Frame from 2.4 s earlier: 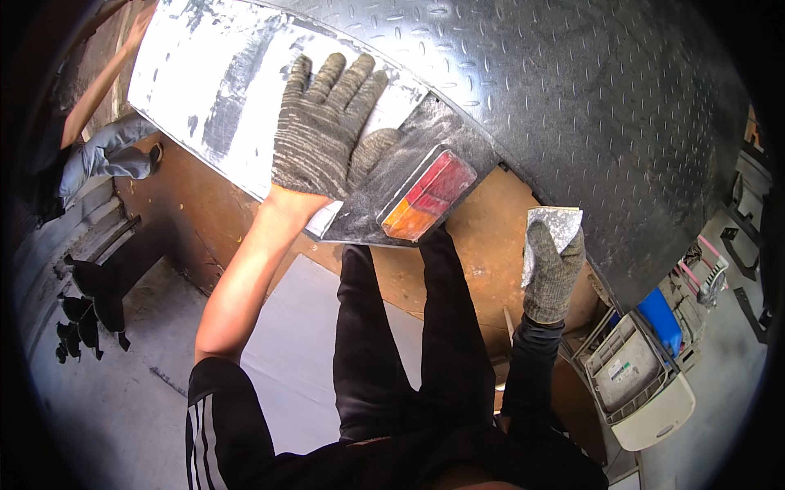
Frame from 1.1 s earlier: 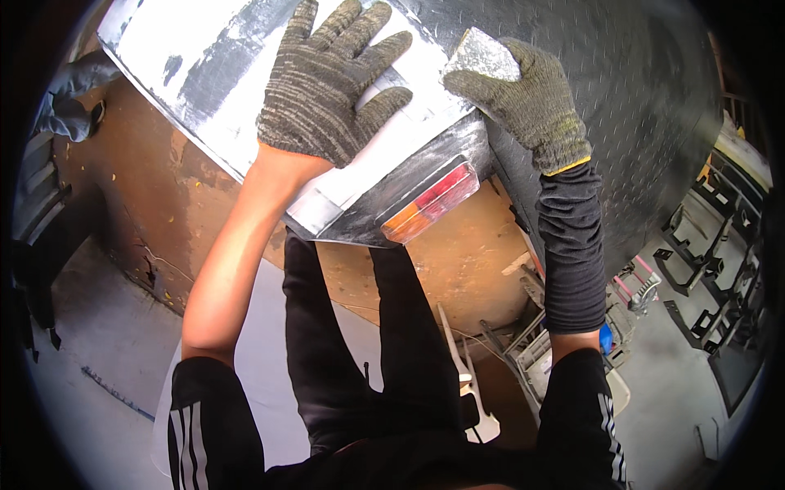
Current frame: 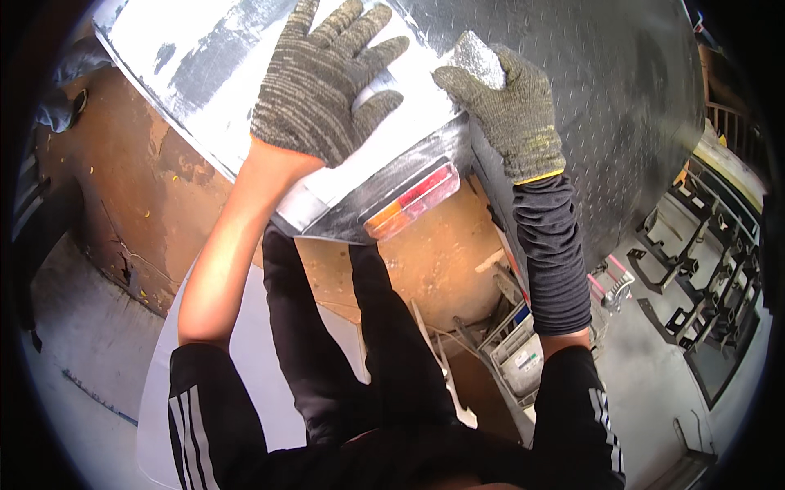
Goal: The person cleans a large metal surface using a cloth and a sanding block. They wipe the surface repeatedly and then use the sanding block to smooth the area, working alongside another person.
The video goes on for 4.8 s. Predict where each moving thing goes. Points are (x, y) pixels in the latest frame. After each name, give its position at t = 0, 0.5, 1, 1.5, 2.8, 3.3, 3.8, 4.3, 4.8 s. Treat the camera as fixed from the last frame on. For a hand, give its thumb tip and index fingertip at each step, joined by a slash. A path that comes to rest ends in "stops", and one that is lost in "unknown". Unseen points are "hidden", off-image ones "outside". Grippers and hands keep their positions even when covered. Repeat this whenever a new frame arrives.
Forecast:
folded gray-white sandpaper pad: (473, 61) (492, 70) (535, 204) (503, 185) (408, 66) (372, 97) (356, 119) (340, 141) (322, 123)
left hand: (391, 90)/(403, 36) (415, 103)/(424, 45) (433, 109)/(448, 59) outside (235, 0)/outside outside outside outside outside
right hand: (445, 83)/(470, 75) (480, 86)/(487, 77) (535, 200)/(541, 192) (523, 196)/(526, 186) (444, 78)/(487, 65) (358, 63)/(440, 42) (375, 40)/(455, 50) (379, 109)/(441, 137) (441, 106)/(477, 115)

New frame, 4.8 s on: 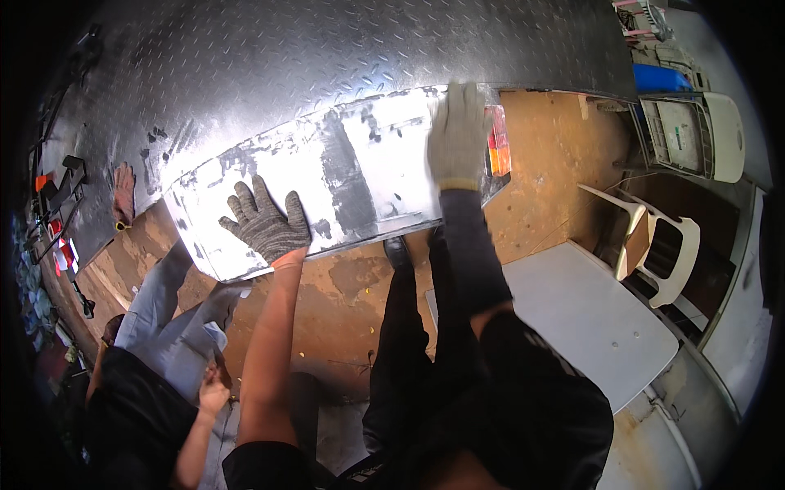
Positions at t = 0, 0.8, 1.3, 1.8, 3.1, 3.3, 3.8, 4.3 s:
folded gray-white sandpaper pad: (406, 166) (373, 175) (363, 230) (302, 255) hidden hidden (337, 267) (352, 250)
left hand: (293, 193)/(255, 175) (288, 193)/(252, 176) (278, 208)/(246, 187) (279, 208)/(247, 187) (278, 202)/(248, 182) (281, 197)/(252, 180) (329, 276)/(331, 279) (360, 245)/(355, 259)
right hand: (443, 100)/(457, 79) (396, 173)/(402, 142) (412, 200)/(414, 164) (383, 196)/(361, 178) (420, 136)/(410, 94) (410, 145)/(397, 103) (429, 122)/(419, 91) (446, 121)/(436, 90)

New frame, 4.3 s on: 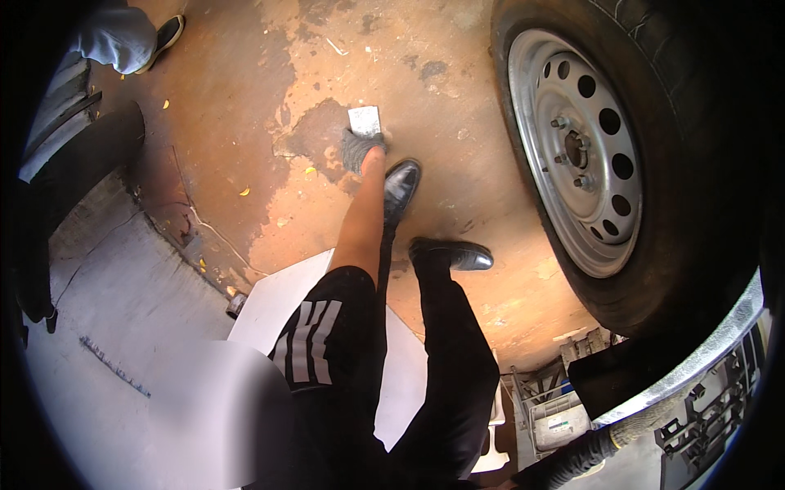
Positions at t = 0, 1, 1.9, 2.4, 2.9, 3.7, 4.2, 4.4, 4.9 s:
folded gray-white sandpaper pad: (364, 121) hidden hidden (666, 345) (614, 476) (668, 431) (683, 320) (684, 324) (691, 336)
right hand: (678, 373)/(699, 364) (664, 372)/(688, 354) (641, 377)/(670, 358) (628, 431)/(661, 390) outside (675, 446)/(682, 428) (680, 340)/(701, 302) (681, 344)/(697, 297) (685, 349)/(720, 308)

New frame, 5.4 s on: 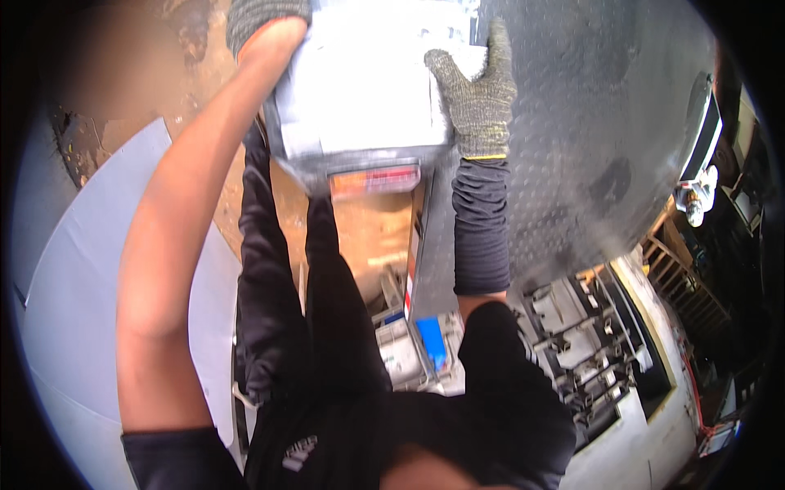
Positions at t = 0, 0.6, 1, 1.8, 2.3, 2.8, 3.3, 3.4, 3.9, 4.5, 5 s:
folded gray-white sandpaper pad: (465, 67) (459, 101) (464, 114) (455, 96) (462, 64) (463, 114) (448, 114) (467, 118) (449, 112) (453, 123) (465, 58)
left hand: outside/(279, 14) outside/(268, 7) outside unknown
right hand: (423, 75)/(493, 37) (422, 90)/(497, 50) (436, 96)/(496, 64) (425, 85)/(492, 48) (432, 53)/(497, 19) (436, 97)/(493, 64) (428, 109)/(482, 72) (441, 98)/(493, 69) (427, 99)/(481, 66) (432, 109)/(485, 79) (434, 61)/(492, 27)

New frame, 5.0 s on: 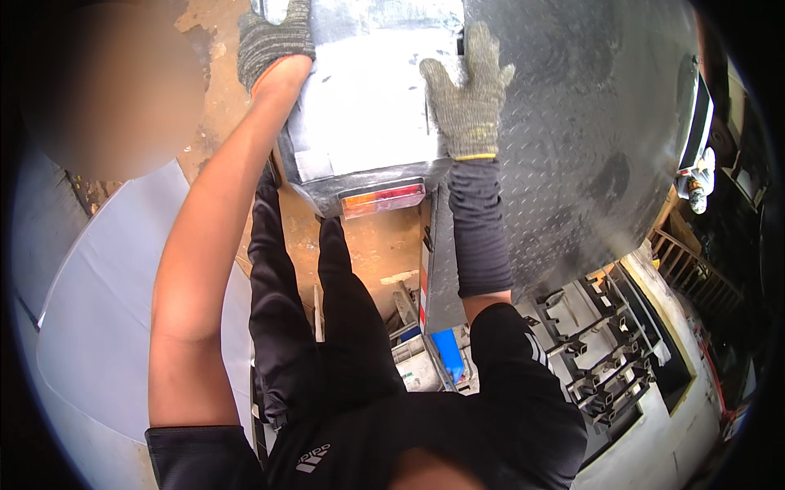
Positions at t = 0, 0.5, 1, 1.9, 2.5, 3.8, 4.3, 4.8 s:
folded gray-white sandpaper pad: (449, 76) (474, 93) (498, 141) (497, 144) (495, 142) (429, 106) (438, 108) (432, 94)
left hand: outside/(257, 18) outside/(232, 8) (376, 75)/(368, 6) (379, 124)/(402, 67) (378, 135)/(408, 92) (398, 71)/(400, 18) (399, 70)/(398, 11) (401, 64)/(408, 8)
right hand: (420, 81)/(470, 42) (477, 71)/(508, 59) (533, 133)/(535, 122) (494, 129)/(519, 112) (515, 123)/(519, 111) (434, 76)/(457, 55) (438, 90)/(446, 64) (433, 76)/(438, 58)

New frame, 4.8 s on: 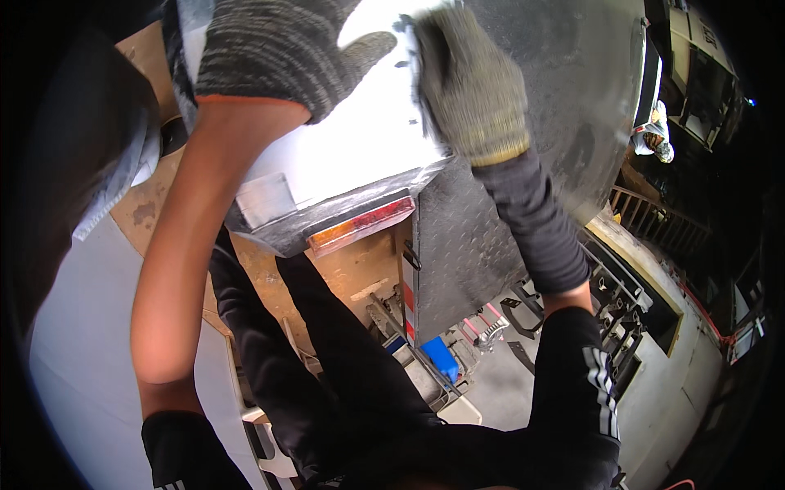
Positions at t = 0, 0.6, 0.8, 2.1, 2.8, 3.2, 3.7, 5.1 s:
folded gray-white sandpaper pad: (421, 80) (430, 99) (428, 78) (436, 151) (416, 97) (421, 100) (514, 121) (515, 124)
left hand: (388, 35)/outside (383, 32)/outside (390, 30)/outside (387, 41)/outside (380, 53)/outside (378, 58)/outside (372, 60)/outside (368, 150)/(393, 80)
right hand: (421, 56)/(426, 33) (430, 72)/(436, 53) (426, 57)/(436, 42) (425, 102)/(433, 87) (418, 81)/(423, 55) (415, 70)/(416, 46) (513, 90)/(499, 78) (509, 89)/(496, 86)

